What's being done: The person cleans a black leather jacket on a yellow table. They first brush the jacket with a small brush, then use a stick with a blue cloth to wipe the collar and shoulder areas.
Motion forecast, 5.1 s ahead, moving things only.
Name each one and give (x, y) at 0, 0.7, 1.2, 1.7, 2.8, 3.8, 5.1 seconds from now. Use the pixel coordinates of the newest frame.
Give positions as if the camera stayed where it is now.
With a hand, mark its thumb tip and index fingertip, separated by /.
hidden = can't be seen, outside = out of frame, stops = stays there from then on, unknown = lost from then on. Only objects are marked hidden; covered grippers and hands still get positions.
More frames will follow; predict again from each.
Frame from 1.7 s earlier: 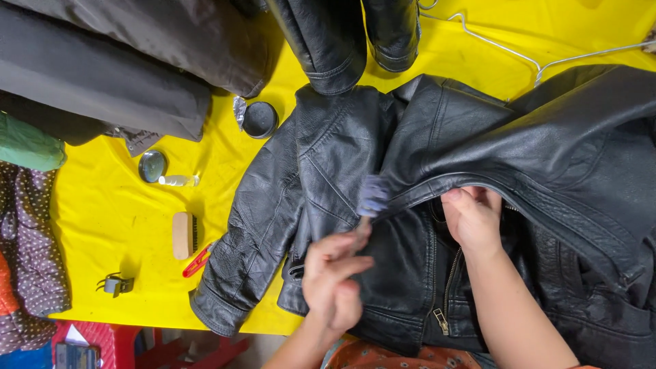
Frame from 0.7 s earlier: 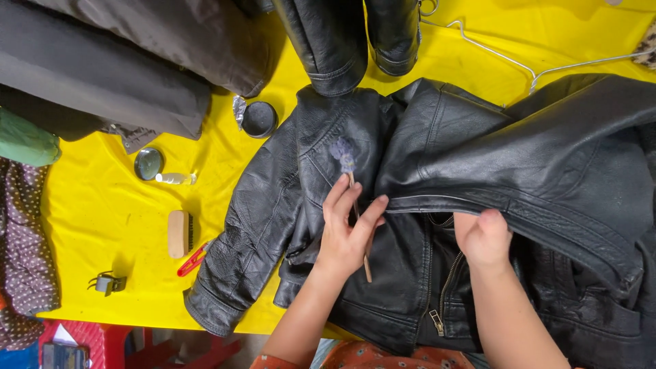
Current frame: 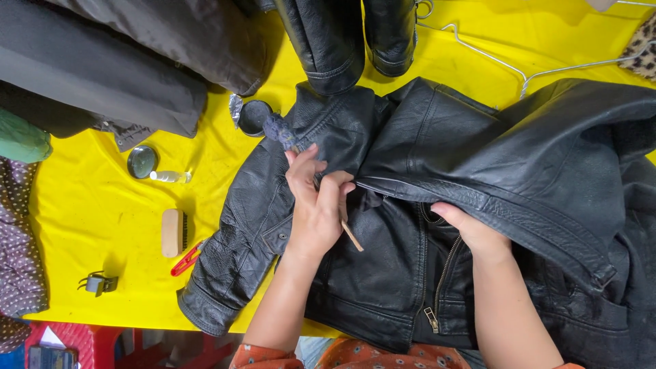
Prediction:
wooden stick with blue cloth tip: (308, 174) (375, 201) (385, 199) (389, 201) (388, 196) (216, 157) (380, 230)
left hand: (351, 183)/(343, 178) (434, 211)/(436, 174) (434, 207)/(432, 198) (442, 211)/(431, 200) (442, 200)/(440, 179) (222, 154)/(229, 147) (370, 261)/(385, 240)
right hand: (445, 213)/(471, 180) (448, 196)/(489, 173) (448, 211)/(471, 195) (466, 191)/(484, 182) (478, 181)/(485, 166) (459, 197)/(481, 198) (451, 197)/(466, 188)

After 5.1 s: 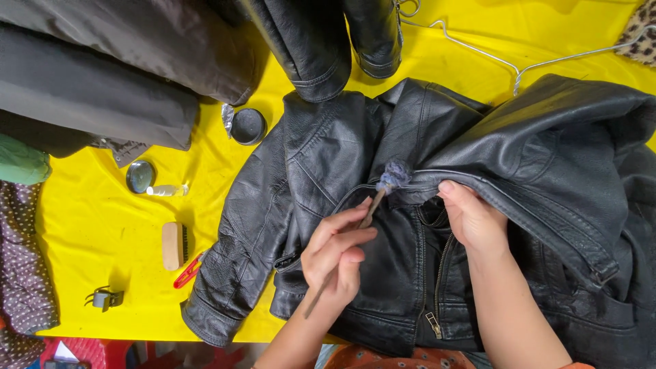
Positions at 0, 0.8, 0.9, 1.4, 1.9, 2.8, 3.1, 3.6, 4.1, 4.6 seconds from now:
wooden stick with blue cloth tip: (365, 222) (381, 230) (388, 232) (365, 228) (383, 223) (400, 220) (419, 216) (431, 219) (416, 214) (430, 214)
left hand: (355, 254)/(372, 233) (382, 250)/(399, 241) (398, 267)/(404, 239) (345, 247)/(368, 238) (371, 245)/(389, 236) (402, 255)/(410, 241) (429, 241)/(432, 231) (446, 237)/(445, 232) (430, 233)/(430, 225) (453, 239)/(441, 227)
right hand: (443, 187)/(457, 176) (439, 186)/(453, 161) (436, 185)/(442, 167) (440, 186)/(442, 175) (440, 183)/(447, 167) (450, 184)/(442, 178) (445, 184)/(444, 173) (439, 187)/(443, 178) (441, 171)/(446, 160) (441, 170)/(446, 164)

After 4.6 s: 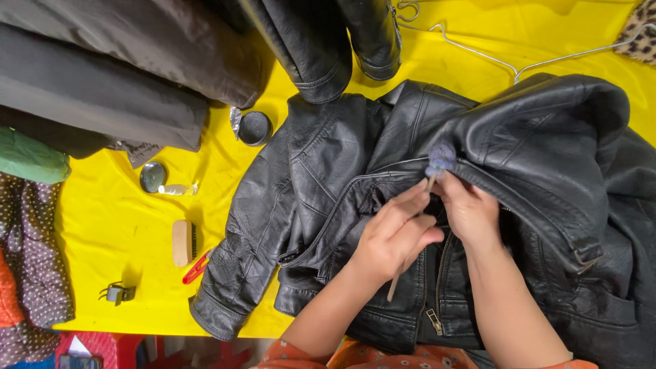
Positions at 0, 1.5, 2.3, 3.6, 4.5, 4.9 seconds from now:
wooden stick with blue cloth tip: (421, 208) (396, 224) (342, 196) (401, 209) (389, 231) (391, 239)
black leather jacket: (447, 207) (442, 213) (434, 219) (438, 213) (441, 218) (440, 221)
left hand: (443, 231)/(431, 221) (417, 259)/(413, 241) (364, 203)/(361, 188) (408, 221)/(416, 203) (400, 249)/(410, 230) (396, 257)/(408, 239)
right hand: (436, 169)/(442, 163) (431, 178)/(443, 166) (440, 186)/(446, 180) (413, 181)/(429, 180) (428, 189)/(443, 178) (430, 188)/(455, 195)

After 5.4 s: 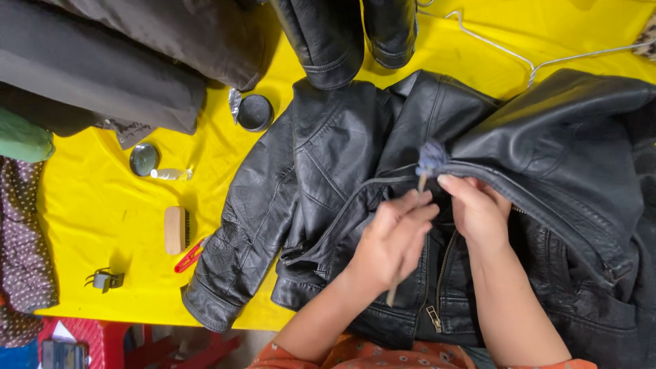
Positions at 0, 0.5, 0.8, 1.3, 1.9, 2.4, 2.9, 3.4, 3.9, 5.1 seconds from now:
wooden stick with blue cloth tip: (415, 208) (381, 184) (380, 171) (381, 167) (381, 167) (366, 166) (362, 169) (359, 171) (399, 184) (395, 157)
black leather jacket: (447, 203) (438, 184) (433, 174) (431, 170) (434, 172) (433, 178) (438, 189) (435, 194) (431, 199) (438, 195)
left hand: (426, 228)/(434, 212) (381, 195)/(396, 181) (380, 185)/(394, 171) (382, 180)/(395, 167) (384, 179)/(396, 165) (370, 180)/(378, 163) (365, 179)/(374, 164) (364, 181)/(371, 162) (428, 206)/(450, 190) (429, 172)/(453, 153)
right hand: (443, 178)/(458, 167) (446, 177)/(460, 155) (453, 177)/(459, 150) (457, 175)/(460, 146) (448, 171)/(456, 145) (505, 150)/(490, 114) (489, 155)/(514, 117) (488, 161)/(503, 134) (498, 177)/(481, 139) (477, 159)/(485, 142)

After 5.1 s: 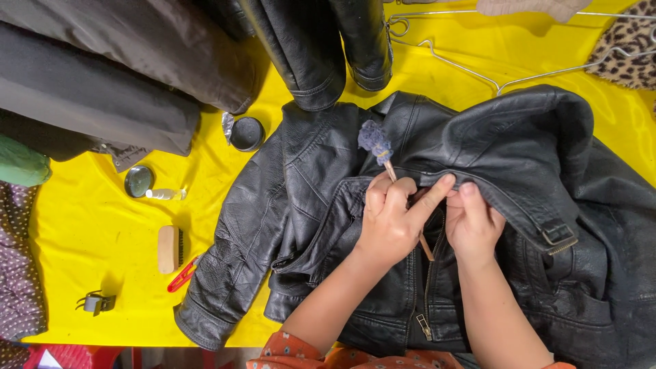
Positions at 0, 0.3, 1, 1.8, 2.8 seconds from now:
wooden stick with blue cloth tip: (395, 182) (384, 196) (381, 172) (401, 202) (425, 216)
left hand: (426, 195)/(446, 178) (420, 204)/(429, 187) (415, 183)/(427, 166) (408, 221)/(418, 203) (438, 236)/(446, 220)
right hand: (468, 182)/(474, 166) (477, 183)/(485, 165) (446, 173)/(453, 166) (443, 179)/(447, 166) (445, 167)/(440, 161)

